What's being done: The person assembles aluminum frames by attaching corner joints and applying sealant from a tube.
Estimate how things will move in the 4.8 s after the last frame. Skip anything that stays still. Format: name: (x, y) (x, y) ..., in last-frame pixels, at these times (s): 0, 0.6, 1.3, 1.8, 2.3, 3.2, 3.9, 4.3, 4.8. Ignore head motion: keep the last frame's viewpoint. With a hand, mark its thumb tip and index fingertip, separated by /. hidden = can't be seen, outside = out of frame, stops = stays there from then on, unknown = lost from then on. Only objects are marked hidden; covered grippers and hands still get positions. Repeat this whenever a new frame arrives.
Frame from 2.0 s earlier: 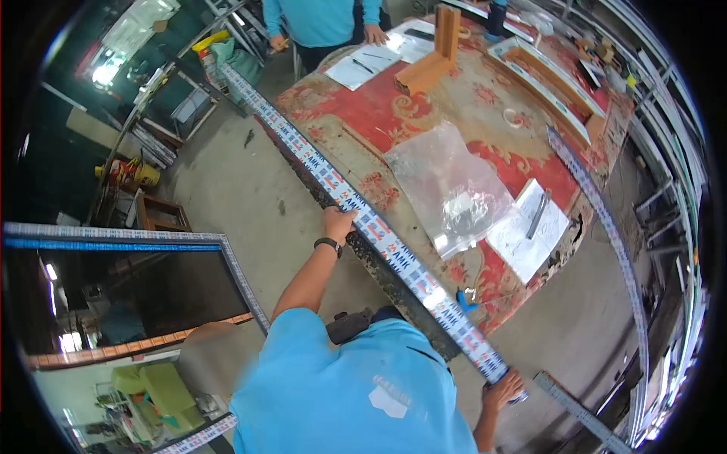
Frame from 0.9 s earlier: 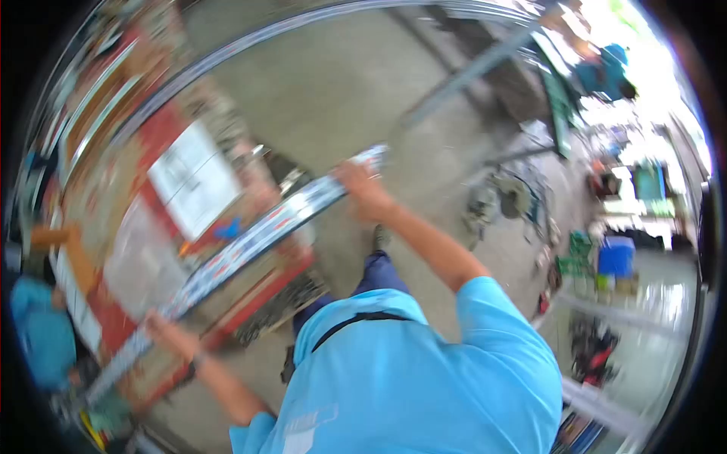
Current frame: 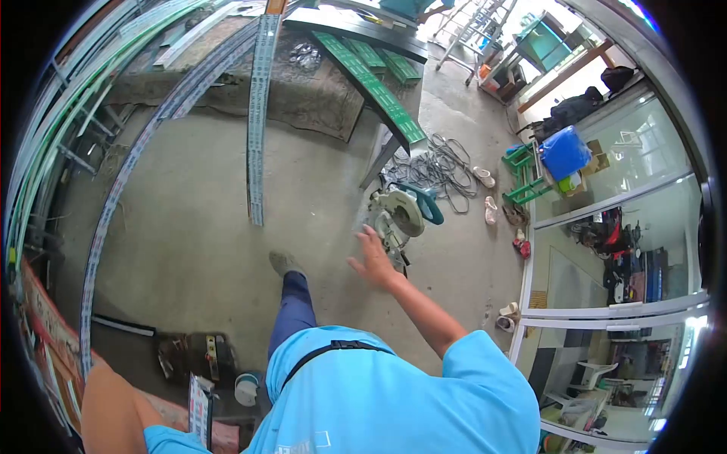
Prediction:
dark gray aluminum profile with AMK film on one side: (127, 170) (127, 170) (178, 98) (163, 74) (106, 104) (114, 433) outside outside outside
left hand: (231, 430)/(242, 405) (187, 26)/(203, 3) (155, 125)/(157, 123) (147, 88)/(145, 80) (73, 196)/(81, 199) outside outside outside outside
right hand: (352, 258)/(358, 231) (232, 76)/(235, 62) (206, 47)/(207, 51) (187, 34)/(180, 37) outside outside (291, 321)/(288, 321) (243, 420)/(247, 418) outside

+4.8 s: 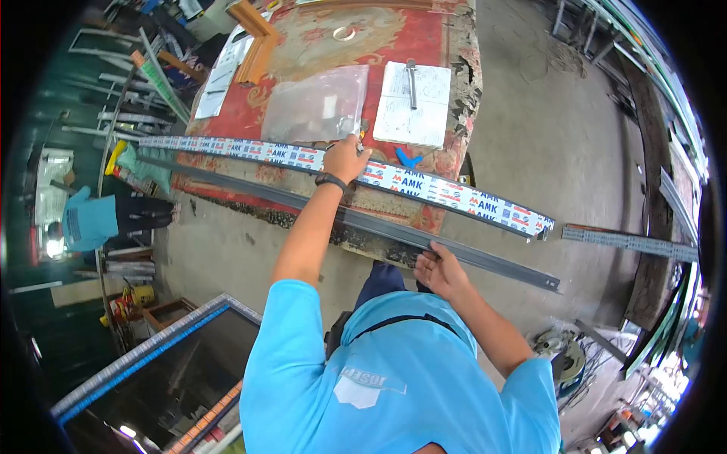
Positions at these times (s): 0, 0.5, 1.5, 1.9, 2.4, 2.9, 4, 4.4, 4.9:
silver metal corner joint: (360, 145) (415, 188) (399, 211) (396, 215) (391, 219) hidden (381, 216) stops
blue T-handle hex key: (408, 160) (408, 160) (355, 197) (348, 201) (345, 203) (301, 222) (349, 205) (351, 202) (302, 191)
left hand: (366, 151)/(355, 146) (405, 166)/(402, 165) (336, 201)/(343, 197) (327, 206)/(335, 201) (327, 209)/(334, 204) (337, 220)/(336, 218) (339, 205)/(335, 201) (340, 202)/(337, 198) (342, 203)/(340, 198)
right hand: (436, 242)/(425, 251) (402, 201)/(422, 179) (391, 218)/(399, 192) (390, 224)/(395, 197) (395, 228)/(388, 199) (392, 219)/(381, 195) (384, 225)/(380, 201) (375, 225)/(378, 202) (371, 228)/(377, 206)

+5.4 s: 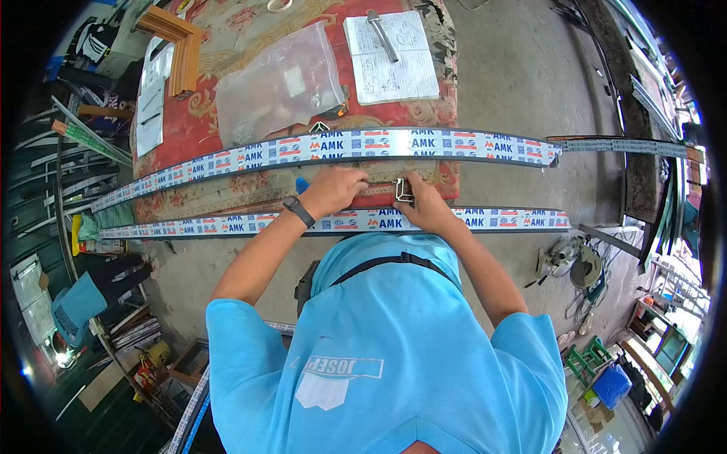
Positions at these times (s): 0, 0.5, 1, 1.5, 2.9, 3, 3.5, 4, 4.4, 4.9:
dark gray aluminum profile with AMK film on one side: (335, 222) (335, 222) (347, 219) (358, 210) (356, 231) (350, 232) (355, 219) (417, 214) (459, 211) (486, 211)
silver metal corner joint: (403, 191) (418, 183) (508, 205) (502, 185) (543, 187) (542, 180) (554, 185) (565, 174) (587, 198) (562, 199)
left hand: (363, 187)/(362, 183) (363, 184)/(360, 180) (338, 232)/(347, 205) (329, 227)/(341, 196) (432, 231)/(442, 200) (427, 231)/(437, 206) (430, 220)/(433, 197) (480, 220)/(489, 199) (509, 213)/(518, 189) (538, 211)/(545, 192)
right hand: (399, 205)/(401, 181) (404, 195)/(416, 175) (493, 204)/(511, 192) (490, 185)/(510, 170) (543, 188)/(541, 178) (542, 189)/(539, 180) (554, 194)/(552, 183) (571, 176)/(565, 167) (587, 197)/(583, 191) (567, 209)/(565, 194)

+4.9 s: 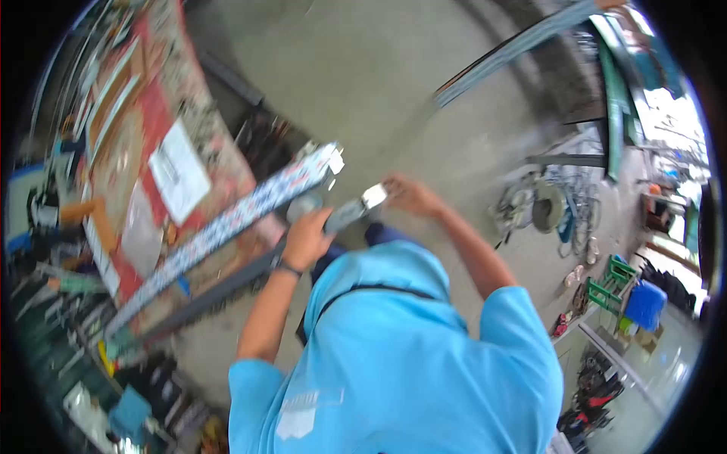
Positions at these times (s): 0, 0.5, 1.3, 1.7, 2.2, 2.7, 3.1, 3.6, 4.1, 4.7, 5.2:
dark gray aluminum profile with AMK film on one side: (233, 286) (231, 280) (226, 281) (228, 278) (229, 279) (230, 277) (231, 275) (234, 275) (234, 276) (239, 269) (240, 261)
right hand: (385, 204)/(381, 184) (376, 209)/(363, 191) (375, 206)/(362, 190) (376, 208)/(365, 191) (379, 205)/(366, 190) (375, 206)/(365, 190) (377, 208)/(367, 190) (377, 211)/(366, 194) (381, 208)/(367, 195) (371, 204)/(367, 191) (368, 191)/(363, 190)

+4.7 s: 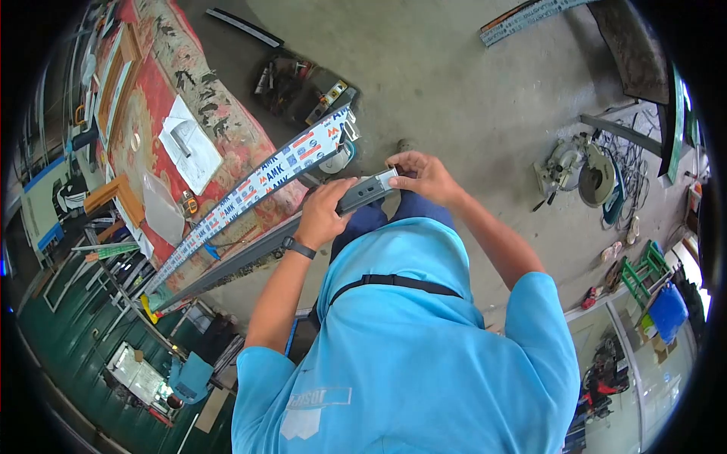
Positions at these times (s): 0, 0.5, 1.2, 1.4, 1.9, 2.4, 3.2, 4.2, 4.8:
dark gray aluminum profile with AMK film on one side: (252, 254) (245, 259) (262, 229) (263, 225) (269, 224) (227, 285) (252, 252) (252, 244) (252, 244)
silver metal corner joint: (389, 179) (386, 175) (333, 200) (333, 203) (335, 211) (344, 257) (363, 193) hidden hidden
left hand: (352, 211)/(356, 179) (348, 213)/(354, 181) (288, 263)/(295, 210) (284, 260)/(292, 207) (297, 263)/(294, 211) (303, 287)/(306, 248) (340, 218)/(340, 194) (225, 251)/(224, 247) (213, 261)/(212, 257)
right hand: (391, 182)/(389, 162) (387, 171)/(383, 165) (335, 202)/(337, 192) (329, 209)/(337, 195) (335, 224)/(337, 199) (350, 273)/(348, 242) (370, 189)/(360, 177) (237, 246)/(235, 239) (221, 262)/(220, 258)

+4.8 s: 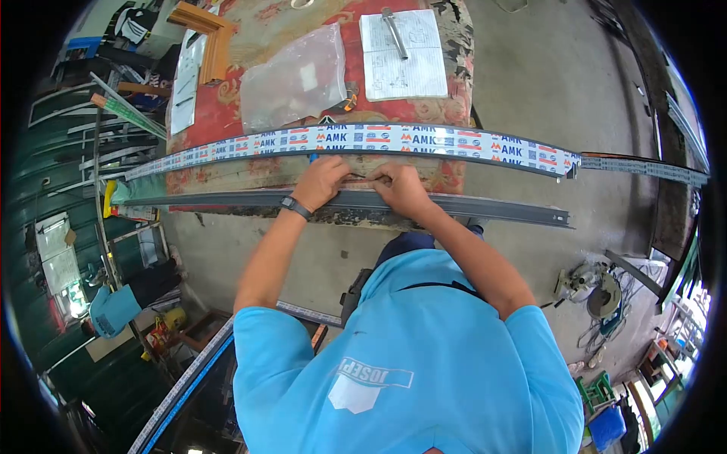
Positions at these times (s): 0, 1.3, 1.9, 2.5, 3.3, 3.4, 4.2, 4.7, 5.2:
blue T-handle hex key: (314, 159) (480, 213) (590, 210) (616, 244) (622, 253) (617, 257) (614, 268) (627, 257) (619, 251)
left hand: (341, 177)/(347, 172) (483, 183)/(485, 177) (589, 217)/(580, 203) (602, 244)/(605, 234) (604, 260)/(615, 230) (598, 264)/(612, 234) (594, 262)/(619, 254) (612, 232)/(629, 228) (606, 261)/(610, 225)
right hand: (374, 185)/(372, 179) (544, 206)/(542, 198) (572, 225)/(572, 217) (574, 234)/(575, 219) (575, 236)/(578, 226) (573, 237)/(579, 219) (573, 213)/(558, 206) (579, 237)/(578, 228) (573, 236)/(577, 227)

